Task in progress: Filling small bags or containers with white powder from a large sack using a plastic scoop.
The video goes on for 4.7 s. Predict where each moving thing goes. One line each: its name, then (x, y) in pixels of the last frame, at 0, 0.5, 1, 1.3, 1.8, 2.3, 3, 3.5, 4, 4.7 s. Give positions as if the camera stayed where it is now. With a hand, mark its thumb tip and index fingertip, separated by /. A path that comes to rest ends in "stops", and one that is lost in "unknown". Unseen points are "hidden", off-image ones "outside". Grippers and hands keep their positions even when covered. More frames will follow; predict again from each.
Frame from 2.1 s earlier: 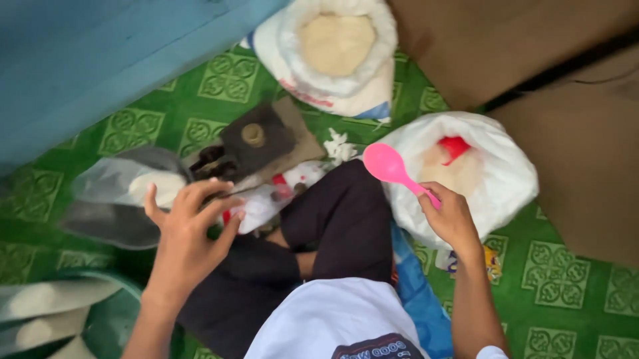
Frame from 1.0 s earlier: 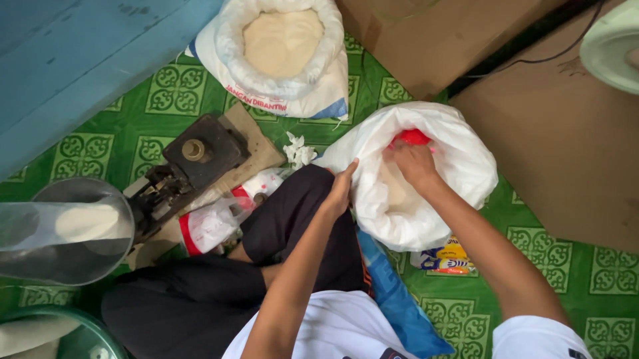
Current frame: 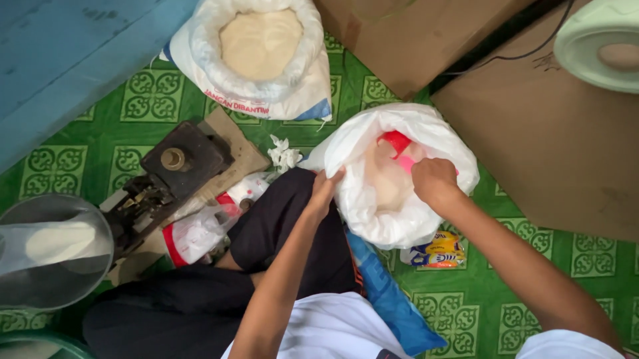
pink plastic scoop: (406, 163) (403, 172) (399, 182) (413, 184) stops
left hand: (348, 163)/(334, 164) (380, 206)/(343, 195) (388, 222)/(359, 224) (383, 229)/(369, 232) (401, 241)/(381, 234) (392, 239)/(365, 228) (404, 135)/(390, 101) (406, 124)/(391, 118) (408, 116)/(396, 127) (402, 122)/(392, 129)
right hand: (423, 184)/(425, 182) (409, 188)/(407, 179) (405, 192)/(396, 170) (479, 193)/(498, 179) (445, 205)/(447, 209) (440, 204)/(437, 208) (451, 164)/(479, 133) (447, 144)/(452, 140) (448, 147)/(441, 154) (443, 156)/(454, 142)

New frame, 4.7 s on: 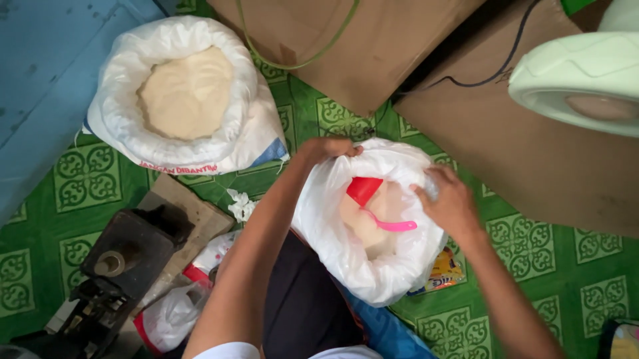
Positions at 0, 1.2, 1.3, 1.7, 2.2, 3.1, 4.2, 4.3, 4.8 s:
left hand: (363, 156)/(356, 161) (374, 163)/(361, 149) (367, 158)/(355, 155) (362, 149)/(348, 152) (363, 145)/(346, 150) (359, 144)/(339, 131) (312, 212)/(313, 200) (311, 216)/(319, 200) (307, 214)/(308, 200)
right hand: (414, 190)/(424, 172) (410, 181)/(405, 182) (406, 175)/(407, 174) (407, 194)/(425, 178) (424, 193)/(426, 181) (429, 183)/(435, 178) (365, 259)/(403, 227) (374, 264)/(422, 238) (340, 272)/(347, 254)

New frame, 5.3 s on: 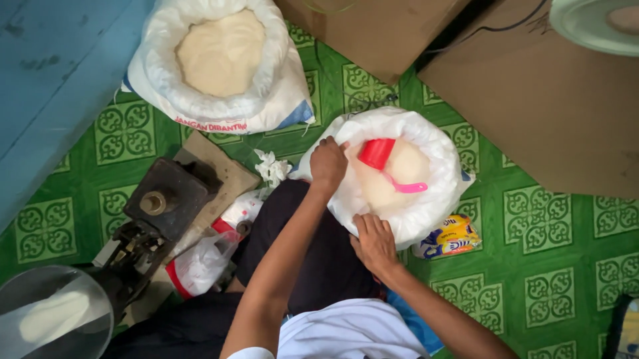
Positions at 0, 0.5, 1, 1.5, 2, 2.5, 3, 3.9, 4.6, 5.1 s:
pink plastic scoop: (403, 187) (403, 187) (403, 187) (403, 187) (403, 187) (403, 187) (403, 187) (403, 187) (431, 183) (400, 189)
white sack of powder with a red cup inside: (389, 176) (392, 178) (389, 176) (387, 176) (391, 173) (396, 175) (392, 181) (389, 183) (398, 186) (398, 186)
left hand: (345, 143)/(332, 148) (336, 135)/(341, 150) (325, 138)/(317, 127) (345, 192)/(334, 186) (340, 184)/(333, 181) (350, 196)/(353, 183) (353, 208)/(333, 198) (369, 229)/(354, 221) (365, 266)/(368, 257) (369, 267)/(371, 260)
right hand: (351, 235)/(353, 218) (355, 235)/(354, 224) (400, 244)/(424, 236) (398, 215)/(404, 221) (410, 227)/(412, 216) (418, 206)/(415, 190) (433, 231)/(442, 220) (443, 196)/(487, 148) (451, 193)/(453, 195) (403, 191)/(411, 194)

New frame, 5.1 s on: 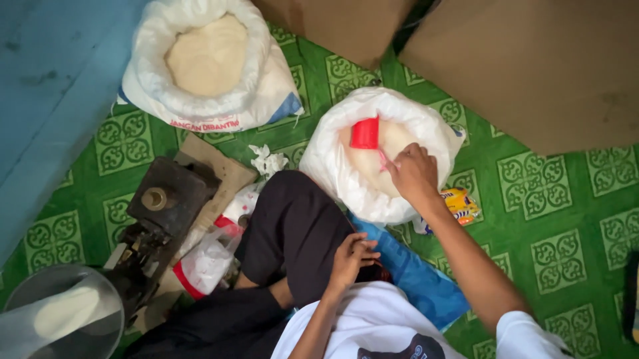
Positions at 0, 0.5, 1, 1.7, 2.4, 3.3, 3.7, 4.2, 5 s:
pink plastic scoop: (386, 163) hidden hidden (395, 172) (395, 172) (383, 167) (410, 159) (388, 162) (397, 174)
left hand: (365, 242)/(367, 236) (420, 179)/(420, 145) (385, 133)/(387, 103) (314, 111)/(360, 87) (371, 136)/(391, 129) (368, 176)/(361, 152) (355, 190)/(358, 169) (360, 234)/(362, 220) (315, 254)/(317, 242)
right hand: (389, 164)/(398, 167) (419, 156)/(392, 147) (397, 150)/(409, 122) (377, 167)/(394, 130) (430, 162)/(406, 109) (393, 180)/(395, 172) (429, 187)/(432, 179) (391, 173)/(397, 176) (409, 203)/(406, 203)

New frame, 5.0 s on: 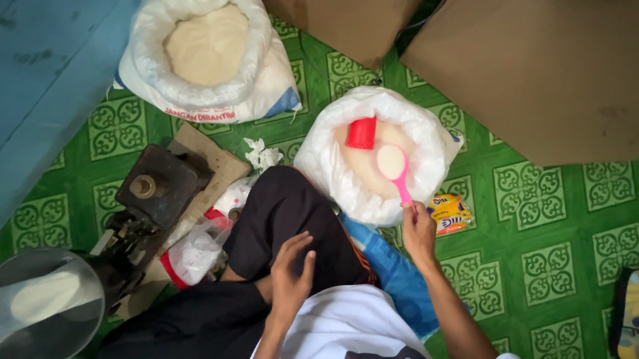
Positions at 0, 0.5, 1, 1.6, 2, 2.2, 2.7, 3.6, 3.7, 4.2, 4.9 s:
pink plastic scoop: (397, 176) (386, 183) (394, 173) (386, 163) (300, 157) (207, 190) outside outside outside outside outside
left hand: (310, 251)/(312, 240) (274, 259)/(274, 248) (244, 271)/(243, 261) (154, 312)/(152, 315) (161, 316)/(158, 316) (185, 305)/(180, 305) (187, 306)/(183, 307) (170, 310)/(172, 310) (171, 308)/(173, 308) stops
right hand: (408, 206)/(405, 205) (406, 206)/(401, 215) (413, 202)/(405, 209) (419, 186)/(418, 196) (349, 154)/(366, 164) (267, 165)/(287, 170) (47, 244)/(47, 220) outside outside outside outside

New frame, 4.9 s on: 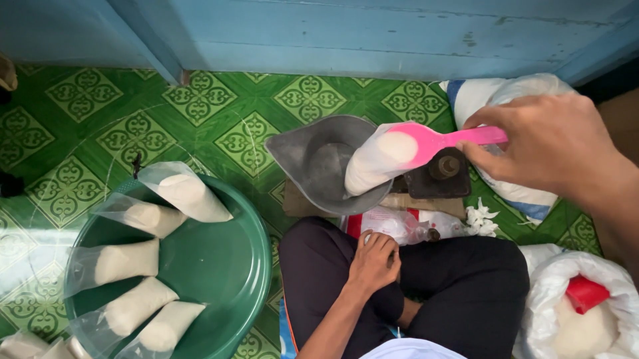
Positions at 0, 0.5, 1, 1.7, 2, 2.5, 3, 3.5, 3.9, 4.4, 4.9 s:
pink plastic scoop: (429, 143) (421, 147) (505, 140) (617, 309) outside (582, 340) (570, 331) (591, 353) outside outside outside
left hand: (395, 251)/(395, 252) (396, 251)/(395, 253) (395, 253)/(393, 253) (393, 259)/(393, 259) (390, 257)/(392, 255) (383, 255)/(381, 253) (392, 255)/(392, 254) (388, 256)/(389, 256) (381, 255)/(377, 254) (385, 256)/(385, 254) (387, 257)/(386, 255)
right hand: (468, 147)/(476, 124) (447, 159)/(468, 149) (547, 152)/(565, 136) outside outside (587, 353)/outside (573, 338)/(563, 346) outside outside outside outside

